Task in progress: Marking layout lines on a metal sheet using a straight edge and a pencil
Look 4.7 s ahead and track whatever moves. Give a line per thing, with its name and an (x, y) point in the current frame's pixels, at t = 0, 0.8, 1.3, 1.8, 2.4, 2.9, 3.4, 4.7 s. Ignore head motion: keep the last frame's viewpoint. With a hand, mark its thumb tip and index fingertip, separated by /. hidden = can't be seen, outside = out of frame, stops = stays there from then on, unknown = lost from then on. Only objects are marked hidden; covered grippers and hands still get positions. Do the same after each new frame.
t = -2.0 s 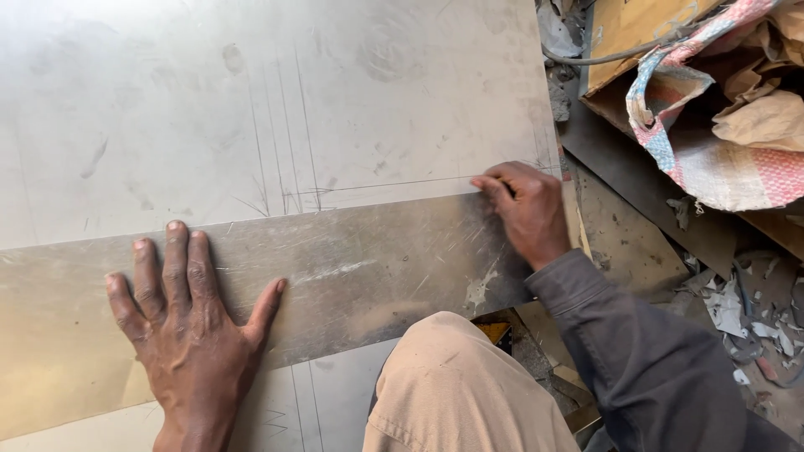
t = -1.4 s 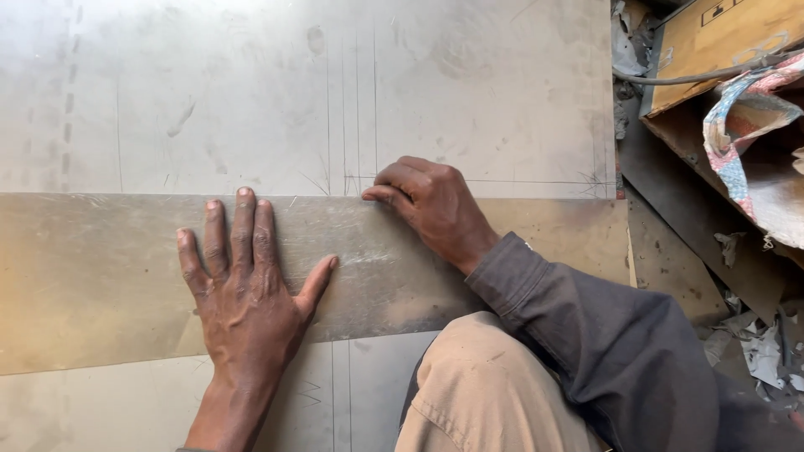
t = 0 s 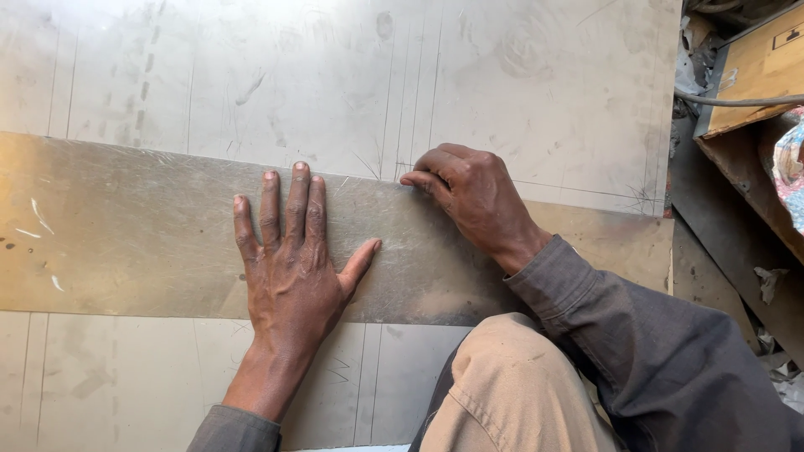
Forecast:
long metal straight edge strip: (214, 239) (218, 237) (242, 242) (239, 247) (242, 247) (240, 249) (218, 250) (239, 327)
short yellow pencil: hidden hidden hidden (683, 207) (669, 211) (673, 213) hidden (702, 291)
left hand: (377, 240)/(315, 174) (377, 240)/(317, 176) (379, 244)/(317, 176) (381, 249)/(317, 180) (377, 247)/(316, 180) (377, 249)/(317, 181) (375, 251)/(312, 181) (361, 312)/(310, 247)
right hand: (399, 180)/(417, 185) (377, 175)/(396, 182) (538, 194)/(542, 196) (651, 199)/(650, 201) (633, 204)/(638, 206) (640, 206)/(640, 203) (406, 183)/(416, 190) (680, 299)/(697, 276)

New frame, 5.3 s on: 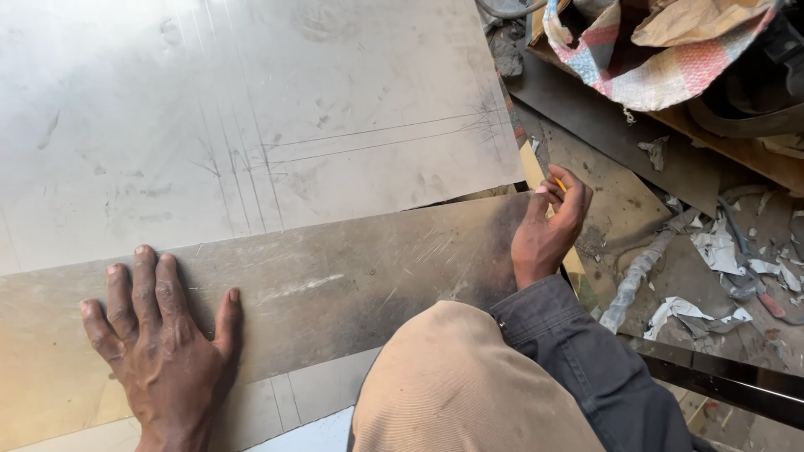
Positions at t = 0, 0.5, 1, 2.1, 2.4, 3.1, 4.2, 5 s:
long metal straight edge strip: (100, 344) (101, 348) (118, 340) (102, 314) (109, 311) (115, 307) (101, 293) (82, 303)
short yellow pencil: (562, 186) (557, 192) (575, 276) (572, 201) (548, 193) (499, 176) stops
left hand: (233, 298)/(165, 260) (227, 293)/(163, 260) (221, 295)/(160, 258) (207, 262)/(153, 230) (208, 259)/(151, 228) (218, 265)/(163, 225) (210, 252)/(160, 209) (209, 259)/(158, 214)
right hand: (547, 194)/(552, 172) (547, 198)/(549, 179) (556, 272)/(565, 265) (557, 202)/(562, 188) (503, 165)/(494, 166) (483, 172)/(502, 143) (481, 172)/(502, 139) (480, 172)/(497, 146)

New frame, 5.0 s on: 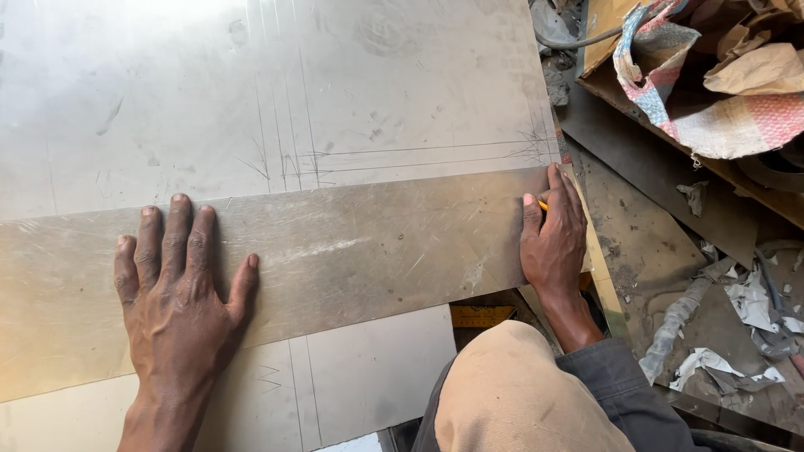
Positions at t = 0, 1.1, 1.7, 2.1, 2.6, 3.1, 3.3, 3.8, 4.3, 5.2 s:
long metal straight edge strip: (119, 295) (137, 287) (138, 285) (138, 283) (129, 285) (130, 290) (132, 290) (134, 292) (133, 293) (104, 295)
short yellow pencil: (543, 205) (541, 204) (544, 206) (544, 204) (543, 205) (562, 174) (572, 158) (559, 158) (574, 157) hidden
right hand: (530, 199)/(547, 174) (529, 197)/(541, 180) (532, 198)/(539, 189) (531, 198)/(537, 194) (529, 198)/(547, 172) (568, 178)/(557, 174) (561, 159)/(555, 160) (548, 160)/(546, 160) (558, 159)/(559, 157) (374, 175)/(375, 180)

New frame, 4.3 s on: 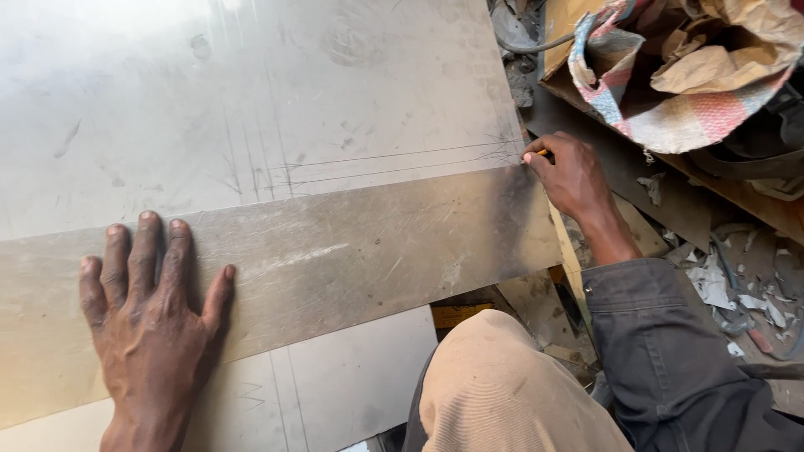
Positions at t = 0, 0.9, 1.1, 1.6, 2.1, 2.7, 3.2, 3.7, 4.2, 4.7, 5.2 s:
long metal straight edge strip: (103, 314) (72, 318) (71, 316) (64, 318) (65, 316) (65, 315) (64, 319) (78, 318) (88, 318) (76, 373) (73, 425)
short yellow pencil: (540, 153) hidden hidden hidden hidden hidden hidden hidden (539, 157) (436, 233) (436, 252)
left hand: (230, 275)/(178, 224) (227, 270)/(176, 221) (228, 269)/(178, 222) (227, 266)/(177, 219) (224, 266)/(174, 220) (226, 266)/(172, 219) (225, 267)/(173, 219) (226, 271)/(173, 221) (230, 273)/(180, 224) (236, 321)/(179, 269) (217, 380)/(166, 339)
right hand: (525, 156)/(527, 154) (348, 180)/(349, 185) (328, 182)/(331, 186) (293, 187)/(297, 190) (307, 185)/(309, 186) (265, 193)/(268, 193) (249, 195)/(252, 198) (399, 176)/(400, 182) (521, 164)/(519, 150) (416, 243)/(435, 228) (416, 257)/(435, 250)

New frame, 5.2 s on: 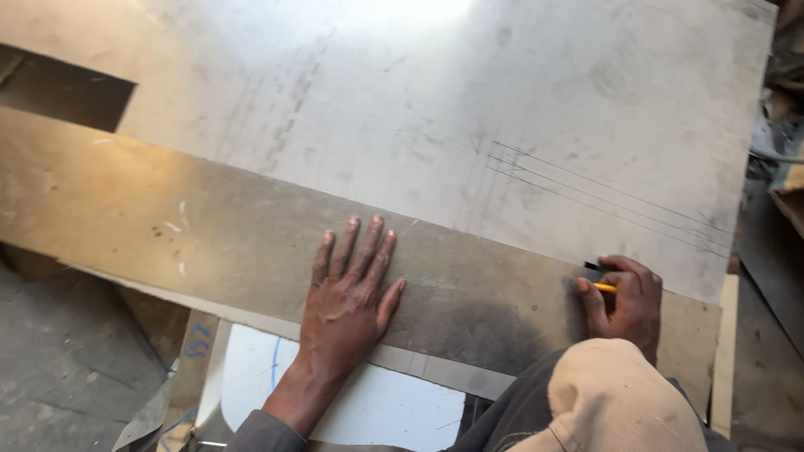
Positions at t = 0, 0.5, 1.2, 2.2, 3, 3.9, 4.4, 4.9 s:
long metal straight edge strip: (301, 254) (317, 261) (305, 265) (291, 259) (293, 296) (289, 293) (286, 305) (271, 342)
short yellow pencil: (604, 288) (599, 290) (597, 292) (550, 318) (531, 374) (530, 369) (532, 378) (555, 386)
left hand: (402, 280)/(393, 231) (233, 273)/(155, 266) (176, 260)/(165, 297) (179, 251)/(168, 268) (157, 282)/(154, 312) (168, 276)/(151, 321) (157, 293)/(136, 350) (138, 345)/(139, 371)
right hand: (583, 282)/(602, 286) (579, 283)/(596, 293) (574, 285)/(595, 288) (528, 315)/(548, 304) (511, 372)/(528, 371) (509, 367)/(526, 366) (513, 376)/(528, 375) (528, 380)/(542, 389)

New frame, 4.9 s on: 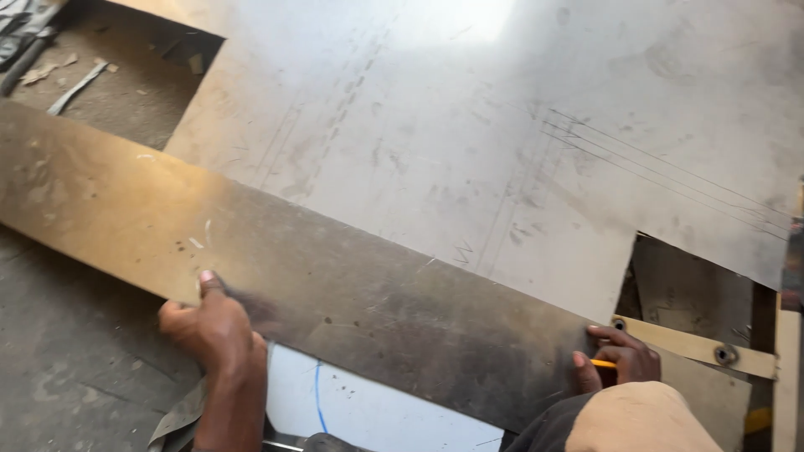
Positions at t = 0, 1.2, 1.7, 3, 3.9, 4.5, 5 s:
long metal straight edge strip: (324, 289) (340, 270) (341, 268) (336, 261) (343, 262) stops
short yellow pencil: (604, 364) (564, 348) (564, 348) (566, 349) (563, 355) stops
left hand: (202, 274)/(201, 299) (237, 238)/(213, 255) (237, 238)/(208, 247) (228, 222)/(195, 221) stops
right hand: (576, 356)/(590, 369) (540, 348)/(557, 353) (539, 348)/(553, 354) stops

